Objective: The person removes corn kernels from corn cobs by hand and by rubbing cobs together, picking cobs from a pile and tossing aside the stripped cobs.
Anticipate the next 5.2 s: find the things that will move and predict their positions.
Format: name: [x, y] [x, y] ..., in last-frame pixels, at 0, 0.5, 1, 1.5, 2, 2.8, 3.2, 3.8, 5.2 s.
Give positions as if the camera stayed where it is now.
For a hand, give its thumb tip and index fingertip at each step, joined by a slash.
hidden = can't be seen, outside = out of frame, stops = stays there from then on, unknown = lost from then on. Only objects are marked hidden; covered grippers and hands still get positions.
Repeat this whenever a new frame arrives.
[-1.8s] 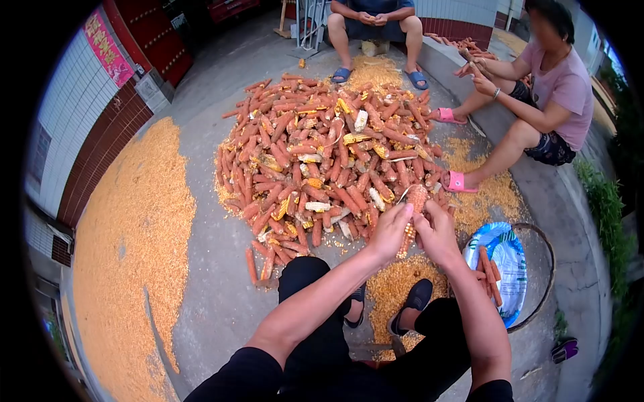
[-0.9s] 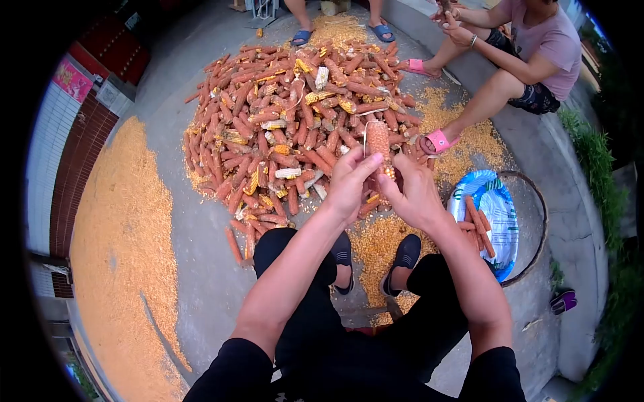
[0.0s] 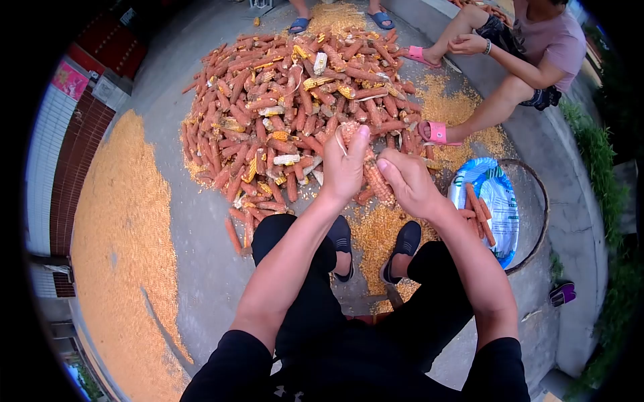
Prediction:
thick reddish corn cob with a few kernels at the tip: [366, 164] [362, 165] [344, 158] [355, 157] [360, 151] [496, 235] [485, 226] [468, 212] [468, 212]
slender red corn cob with rows of yellow kernels: hidden hidden hidden hidden hidden [377, 187] [377, 187] [377, 187] [405, 144]
left hand: [363, 127]/[372, 129] [346, 122]/[359, 134] [328, 111]/[347, 128] [339, 115]/[348, 117] [349, 120]/[350, 122] [309, 124]/[308, 128] [324, 126]/[323, 125] [342, 136]/[342, 135] [405, 165]/[398, 158]
right hand: [382, 162]/[388, 172] [385, 169]/[383, 179] [383, 173]/[377, 184] [384, 167]/[383, 176] [378, 173]/[391, 160] [498, 231]/[505, 239] [436, 235]/[432, 223] [343, 357]/[359, 337] [440, 176]/[446, 166]

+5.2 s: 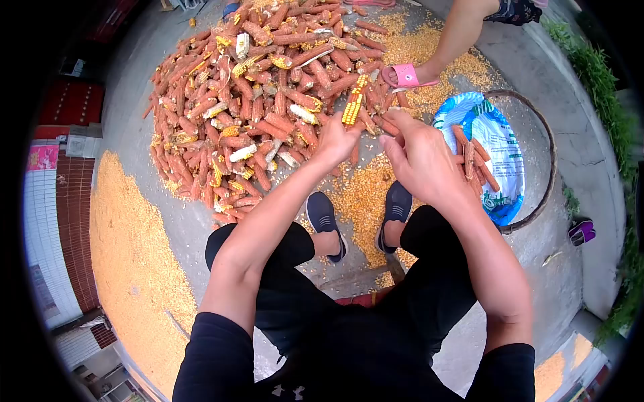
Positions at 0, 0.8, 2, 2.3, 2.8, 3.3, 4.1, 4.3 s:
slender red corn cob with rows of yellow kernels: [354, 102] [348, 117] [338, 113] [339, 117] [332, 105] [326, 102] [311, 97] [320, 104]
left hand: [359, 127]/[351, 120] [341, 163]/[330, 137] [333, 158]/[330, 134] [328, 156]/[319, 139] [333, 155]/[312, 139] [332, 142]/[325, 122] [315, 158]/[314, 137] [325, 158]/[324, 139]
right hand: [385, 139]/[395, 121] [367, 69]/[366, 87] [357, 68]/[350, 93] [328, 88]/[345, 107] [307, 104]/[330, 111] [312, 105]/[331, 118] [312, 110]/[322, 118] [313, 108]/[318, 116]

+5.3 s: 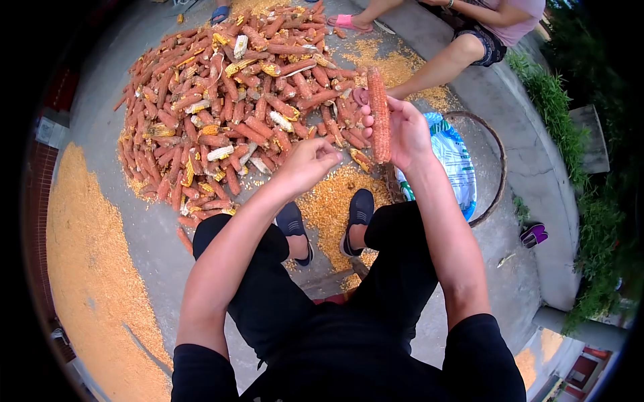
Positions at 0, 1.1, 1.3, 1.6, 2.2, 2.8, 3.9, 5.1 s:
slender red corn cob with rows of yellow kernels: [379, 115] [435, 182] [435, 182] [435, 182] hidden hidden hidden hidden
pair of bare reddish corn cobs: hidden hidden hidden [255, 130] [332, 100] [374, 108] hidden hidden
thick red corn cob with patches of yellow kernels: hidden hidden hidden hidden hidden hidden [281, 139] [348, 96]
left hand: [340, 156]/[337, 157] [272, 123]/[264, 136] [265, 130]/[263, 139] [274, 123]/[273, 130] [341, 140]/[333, 105] [335, 147]/[329, 120] [293, 146]/[288, 155] [354, 124]/[352, 120]
right hand: [392, 97]/[371, 97] [351, 216]/[344, 199] [349, 218]/[346, 206] [343, 213]/[343, 201] [344, 97]/[338, 81] [378, 115]/[372, 88] [368, 165]/[362, 151] [336, 94]/[350, 89]

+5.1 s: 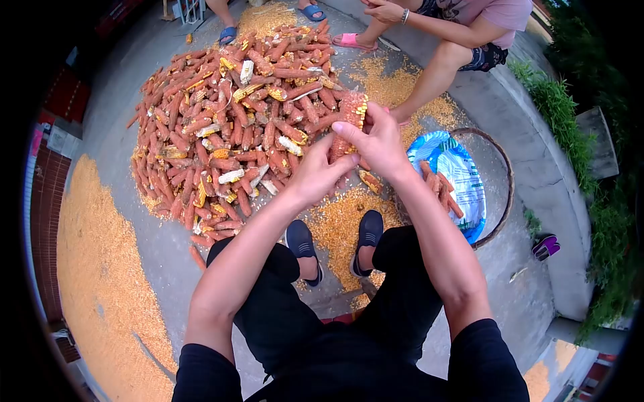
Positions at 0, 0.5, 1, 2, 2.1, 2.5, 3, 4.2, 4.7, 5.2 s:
thick red corn cob with patches of yellow kernels: [347, 126] [345, 134] [346, 142] [329, 140] [328, 141] [323, 138] [323, 137] [319, 131] [307, 129] [304, 132]
left hand: [354, 154]/[353, 149] [353, 160]/[338, 133] [353, 168]/[356, 151] [343, 161]/[345, 162] [342, 164]/[344, 162] [340, 160]/[340, 152] [340, 161]/[341, 159] [339, 173]/[335, 132] [303, 151]/[330, 126] [294, 119]/[334, 126]
right hand: [335, 125]/[350, 118] [338, 117]/[360, 116] [361, 109]/[365, 121] [351, 109]/[345, 132] [344, 115]/[345, 132] [331, 120]/[341, 135] [332, 121]/[340, 138] [332, 121]/[335, 137] [322, 130]/[326, 138] [316, 147]/[321, 148]

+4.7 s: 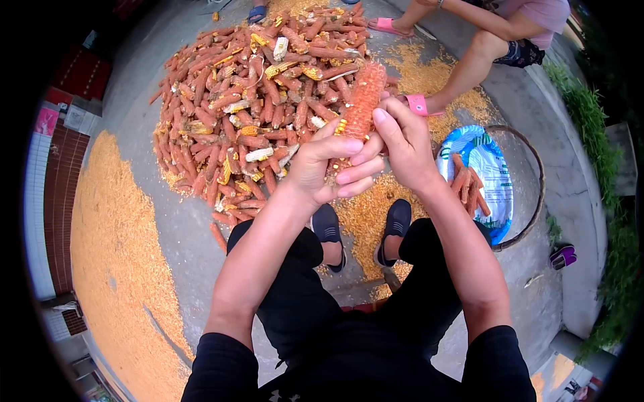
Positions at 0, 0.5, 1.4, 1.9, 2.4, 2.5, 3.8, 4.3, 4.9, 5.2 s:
thick red corn cob with patches of yellow kernels: [359, 111] [353, 114] [359, 132] [370, 157] [343, 115] [347, 112] [374, 131] [373, 135] [373, 143] [374, 145]
left hand: [357, 135]/[385, 110] [347, 98]/[384, 110] [353, 119]/[355, 111] [377, 145]/[382, 130] [326, 101]/[336, 106] [317, 96]/[328, 107] [390, 158]/[392, 143] [387, 162]/[388, 149] [379, 162]/[389, 164] [383, 165]/[384, 158]
right hand: [373, 114]/[376, 123] [366, 131]/[369, 133] [379, 119]/[383, 113] [381, 126]/[380, 125] [379, 127]/[377, 113] [376, 134]/[377, 113] [391, 124]/[393, 91] [397, 120]/[393, 95] [390, 121]/[390, 128] [392, 121]/[390, 122]

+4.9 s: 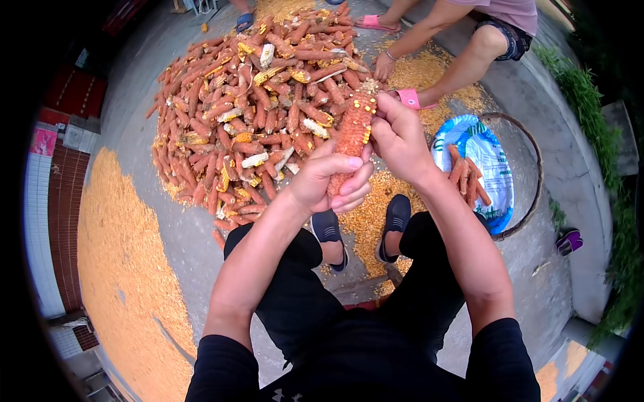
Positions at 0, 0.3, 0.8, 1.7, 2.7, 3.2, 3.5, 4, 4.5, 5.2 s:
thick red corn cob with patches of yellow kernels: [351, 139] [354, 141] [354, 136] [352, 136] [345, 151] [356, 137] [354, 137] [351, 138] [353, 132] [351, 127]
left hand: [357, 156]/[368, 158] [365, 160]/[366, 153] [370, 160]/[370, 145] [352, 154]/[354, 126] [365, 157]/[369, 146] [363, 160]/[363, 138] [361, 155]/[366, 135] [366, 162]/[363, 158] [368, 156]/[369, 144] [354, 147]/[350, 124]
right hand: [367, 116]/[369, 122] [369, 115]/[368, 117] [364, 124]/[368, 127] [364, 130]/[367, 128] [359, 120]/[363, 130] [376, 116]/[375, 125] [378, 115]/[377, 126] [373, 116]/[375, 127] [368, 116]/[371, 126] [347, 125]/[361, 134]

